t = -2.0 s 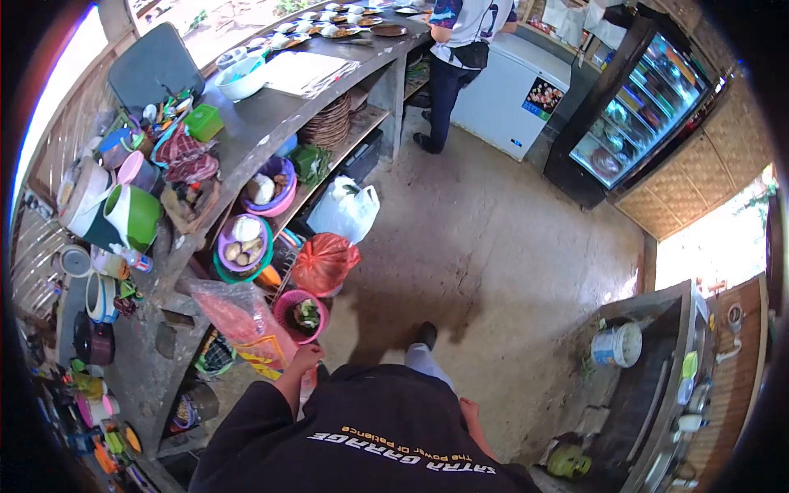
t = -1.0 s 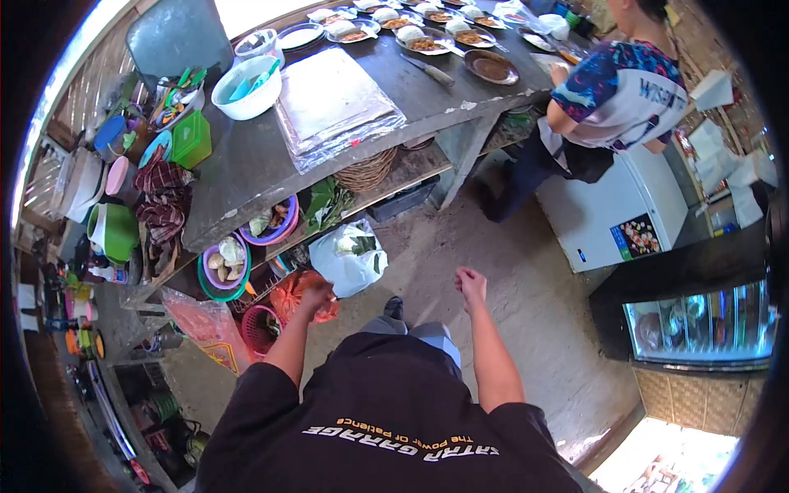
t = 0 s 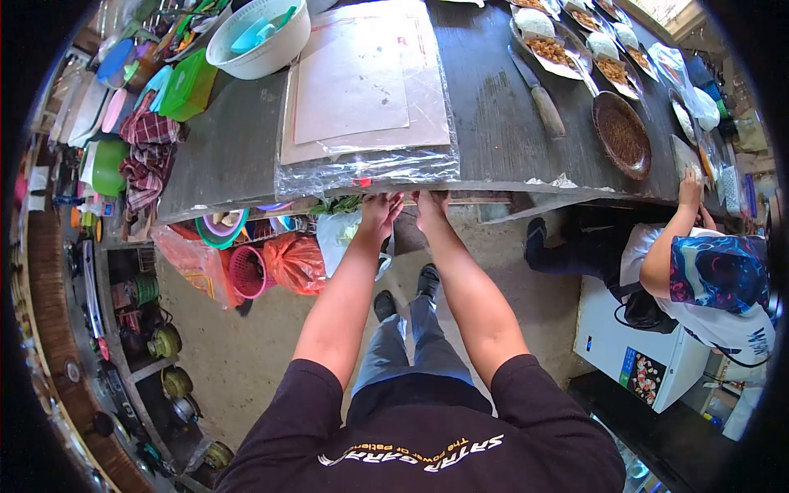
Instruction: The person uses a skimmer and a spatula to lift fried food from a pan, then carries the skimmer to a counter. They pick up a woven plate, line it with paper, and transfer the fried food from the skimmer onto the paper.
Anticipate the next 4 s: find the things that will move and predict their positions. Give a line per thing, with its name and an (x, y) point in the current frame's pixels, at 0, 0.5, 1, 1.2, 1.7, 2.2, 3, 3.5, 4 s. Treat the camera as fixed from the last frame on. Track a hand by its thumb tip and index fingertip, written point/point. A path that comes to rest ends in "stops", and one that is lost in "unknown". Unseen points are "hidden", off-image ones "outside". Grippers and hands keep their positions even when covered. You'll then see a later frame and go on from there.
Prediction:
round woven rattan plate: hidden (412, 201) (388, 294) (345, 326) (216, 212) (213, 155) stops
brown paper sheet: (351, 80) (351, 80) (351, 80) (351, 80) (351, 80) (351, 80) (349, 78) (364, 68) (359, 32)
left hand: (385, 189)/(389, 185) (387, 217)/(384, 205) (360, 333)/(354, 316) (324, 365)/(316, 345) (205, 275)/(200, 259) (205, 221)/(206, 211) (325, 101)/(300, 89) (327, 80)/(296, 84) (303, 46)/(282, 42)
right hand: (419, 182)/(429, 178) (423, 227)/(421, 223) (436, 312)/(445, 293) (399, 348)/(406, 321) (248, 274)/(268, 221) (273, 236)/(284, 194) (381, 76)/(400, 47) (407, 55)/(402, 50) (417, 12)/(411, 9)

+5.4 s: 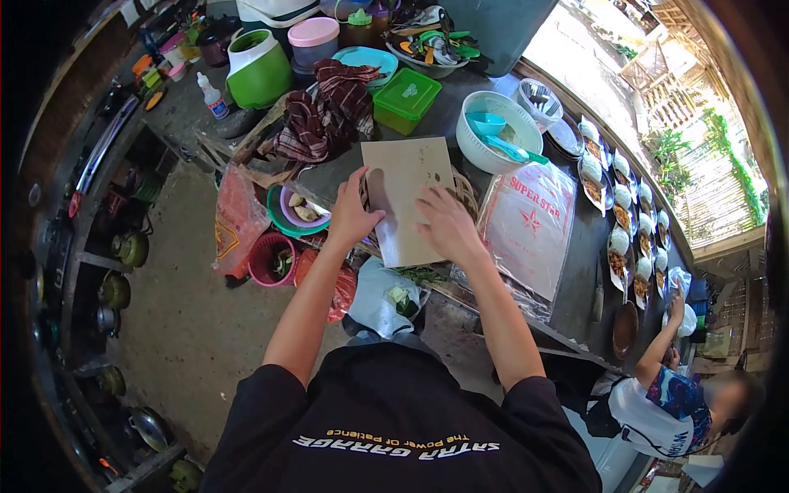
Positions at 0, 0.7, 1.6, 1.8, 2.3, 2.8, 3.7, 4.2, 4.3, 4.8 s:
brown paper sheet: (411, 201) (430, 189) (428, 190) (428, 189) (428, 190) (434, 193) (437, 197) stops
left hand: (383, 213)/(365, 169) (397, 204)/(393, 184) (405, 244)/(421, 230) (411, 242)/(428, 230) (404, 240)/(427, 224) (405, 238)/(427, 220) (410, 250)/(431, 222) (298, 404)/(292, 400) (306, 448)/(304, 448) (280, 464)/(279, 461)
right hand: (421, 227)/(419, 201) (427, 223)/(429, 201) (476, 244)/(467, 235) (483, 241)/(476, 230) (487, 246)/(481, 237) (483, 250)/(480, 240) (473, 297)/(470, 275) (421, 376)/(422, 371) (430, 393)/(429, 391) (386, 387)/(387, 387)

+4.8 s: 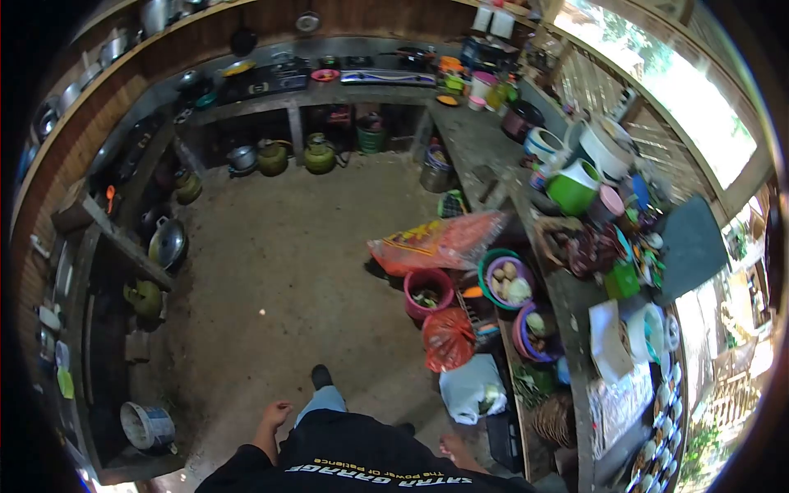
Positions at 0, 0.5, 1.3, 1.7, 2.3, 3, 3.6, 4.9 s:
wire skimmer with wooden handle: hidden (428, 56) (428, 56) (428, 56) (428, 56) (429, 56) (426, 53) (406, 40)
black stove knob: hidden hidden (418, 78) (418, 78) (418, 78) (418, 74) (417, 72) (418, 61)
left hand: (290, 408)/(287, 405) (265, 315)/(264, 313) (306, 184)/(305, 186) (331, 116)/(331, 119) (394, 46)/(393, 46) (408, 52)/(405, 52) (406, 50)/(404, 52) (395, 43)/(392, 44)
right hand: (440, 439)/(438, 440) (389, 360)/(388, 357) (394, 166)/(394, 166) (408, 135)/(408, 136) (439, 73)/(441, 73) (421, 57)/(423, 63) (415, 60)/(417, 61) (418, 57)/(422, 54)

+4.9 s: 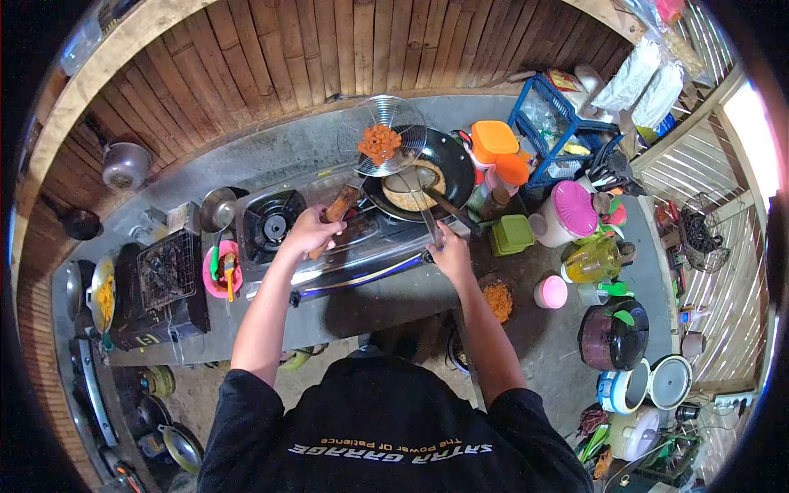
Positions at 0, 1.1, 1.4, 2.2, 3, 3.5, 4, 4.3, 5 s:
long-handled metal spatula: (397, 165) (416, 153) (427, 147) (441, 144) (446, 142) (451, 138) (441, 144) (450, 139) (446, 136)
left hand: (345, 225)/(337, 216) (348, 226)/(336, 214) (348, 224)/(339, 219) (354, 226)/(342, 218) (360, 228)/(351, 217) (361, 224)/(348, 214) (363, 218)/(352, 208) stops
right hand: (431, 244)/(439, 221) (475, 204)/(483, 203) (492, 207)/(494, 195) (499, 223)/(498, 201) (493, 225)/(496, 203) (498, 243)/(508, 221) (492, 251)/(501, 227) stops

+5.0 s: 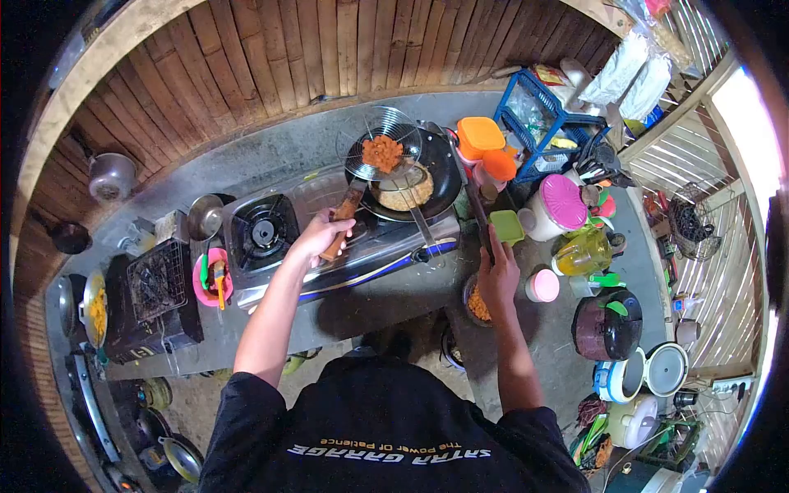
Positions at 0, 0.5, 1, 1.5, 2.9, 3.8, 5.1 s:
wire skimmer with wooden handle: (380, 145) (383, 145) (383, 145) (392, 149) (395, 141) (397, 108) (395, 151)
long-handled metal spatula: (433, 134) (428, 140) (413, 145) (406, 147) (398, 136) (395, 114) (400, 156)
left hand: (353, 221)/(344, 214) (356, 218)/(347, 212) (355, 219)/(346, 211) (364, 223)/(355, 215) (366, 222)/(355, 205) (364, 201)/(359, 188) (359, 227)/(356, 215)
right hand: (484, 251)/(491, 225) (484, 252)/(491, 226) (496, 257)/(493, 230) (486, 226)/(481, 200) (482, 197)/(481, 179) (493, 182)/(490, 168) (497, 207)/(491, 194)

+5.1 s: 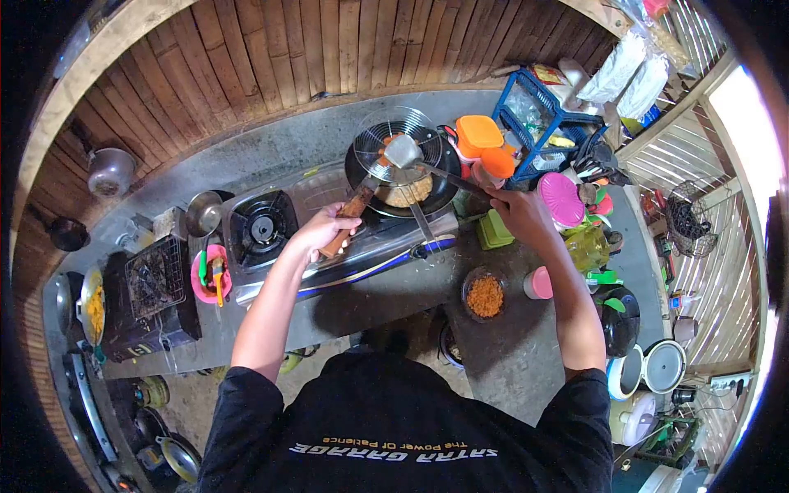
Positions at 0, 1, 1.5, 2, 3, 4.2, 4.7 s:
wire skimmer with wooden handle: (396, 147) (385, 150) (388, 147) (396, 136) (395, 141) (396, 134) (515, 216)
long-handled metal spatula: (401, 152) (399, 161) (399, 138) (400, 139) (402, 130) (454, 133) (594, 261)
left hand: (360, 222)/(356, 210) (349, 216)/(344, 211) (354, 215)/(351, 210) (358, 210)/(353, 201) (359, 212)/(353, 202) (361, 207)/(360, 203) (430, 295)/(435, 283)
right hand: (496, 202)/(491, 189) (528, 202)/(510, 185) (500, 198)/(495, 179) (496, 191)/(497, 183) (486, 206)/(482, 183) (481, 259)/(494, 243) (527, 409)/(535, 392)

